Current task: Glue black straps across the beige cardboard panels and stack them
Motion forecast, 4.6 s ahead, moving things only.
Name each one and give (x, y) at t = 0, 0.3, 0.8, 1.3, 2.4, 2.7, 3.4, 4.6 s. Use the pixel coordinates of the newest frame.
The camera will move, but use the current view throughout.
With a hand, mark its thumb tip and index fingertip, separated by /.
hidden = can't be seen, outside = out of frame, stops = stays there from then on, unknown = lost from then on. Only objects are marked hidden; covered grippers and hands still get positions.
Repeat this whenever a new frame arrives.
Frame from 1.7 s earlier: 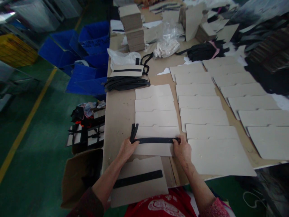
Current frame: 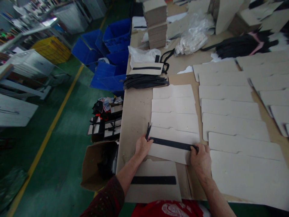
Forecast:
beige cardboard panel: (172, 145) (173, 145) (173, 146) (173, 145) (151, 182) (149, 177) (152, 174) (152, 174)
beige cardboard panel: (174, 123) (174, 123) (174, 123) (174, 123) (174, 123) (174, 123) (173, 128) (173, 135)
black strap: (172, 144) (173, 143) (173, 144) (173, 145) (151, 181) (149, 174) (152, 171) (152, 171)
bunch of black straps: (148, 133) (152, 135) (153, 135) hidden (121, 176) (119, 166) (154, 129) (150, 149)
right hand: (193, 147)/(194, 146) (192, 147)/(191, 146) (188, 146)/(191, 145) (190, 149)/(200, 147) (170, 178)/(177, 171) (172, 171)/(175, 164) (191, 140)/(194, 135) (187, 150)/(189, 153)

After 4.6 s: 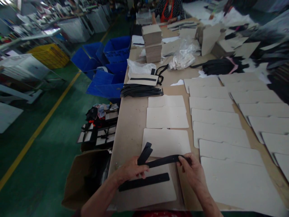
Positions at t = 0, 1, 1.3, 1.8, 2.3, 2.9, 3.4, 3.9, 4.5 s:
black strap: (163, 160) (166, 140) stops
bunch of black straps: (144, 156) (142, 137) (142, 137) (142, 136) (142, 136) (142, 135) (142, 135) (146, 136) (147, 135)
left hand: (149, 167)/(149, 168) (148, 143)/(147, 143) (148, 142)/(147, 141) (148, 143)/(147, 143) (146, 142)/(146, 142) (146, 141)/(146, 140) (146, 141)/(145, 140) (148, 140)/(148, 140) (150, 141)/(146, 138)
right hand: (179, 156)/(181, 160) (184, 142)/(186, 141) (184, 142)/(186, 140) (184, 142)/(186, 140) (183, 142)/(184, 143) (183, 142)/(184, 143) (183, 143)/(184, 143) (183, 143)/(183, 142) (180, 142)/(183, 141)

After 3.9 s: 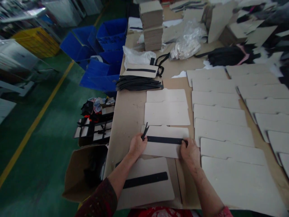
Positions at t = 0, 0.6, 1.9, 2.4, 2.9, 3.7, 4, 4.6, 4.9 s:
beige cardboard panel: (165, 142) (165, 141) (136, 186) (141, 185) stops
beige cardboard panel: (167, 113) (167, 113) (167, 113) (167, 113) (166, 126) (165, 141) stops
black strap: (165, 140) (165, 140) (136, 185) (142, 183) stops
black strap: hidden hidden hidden hidden hidden hidden (163, 153) (164, 143) (164, 140)
bunch of black straps: (144, 134) (146, 132) (110, 182) (133, 134) (149, 131) (154, 149) (155, 151) (138, 138) (139, 136)
left hand: (147, 138)/(146, 137) (148, 139)/(145, 136) (116, 185)/(110, 178) (131, 137)/(133, 135) (143, 137)/(147, 128) (164, 156)/(164, 164) (163, 160)/(163, 163) (143, 147)/(143, 149) (144, 144)/(144, 144)

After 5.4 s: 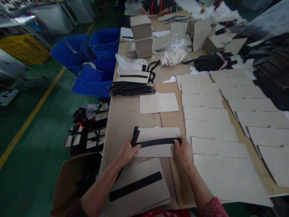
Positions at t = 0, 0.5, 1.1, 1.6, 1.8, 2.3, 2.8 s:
bunch of black straps: (135, 139) (135, 138) (137, 141) (136, 136) (136, 136) (137, 136) (141, 137)

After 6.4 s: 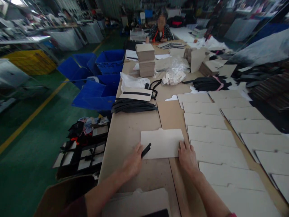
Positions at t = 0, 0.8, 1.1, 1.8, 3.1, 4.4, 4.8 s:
beige cardboard panel: (162, 143) (163, 163) stops
black strap: hidden hidden (152, 179) (163, 169) (163, 162) stops
bunch of black straps: (145, 151) (143, 182) (144, 177) (138, 165) (142, 158) (142, 155) (142, 154)
left hand: (140, 158)/(143, 146) (153, 192)/(156, 197) (156, 188)/(157, 192) (142, 175)/(141, 178) (145, 165)/(145, 167) (144, 161)/(143, 159) (144, 161)/(142, 159)
right hand: (181, 148)/(180, 142) (159, 177)/(156, 167) (158, 186)/(155, 179) (184, 165)/(185, 162) (184, 159)/(184, 157) (183, 161)/(183, 159) (183, 161)/(183, 160)

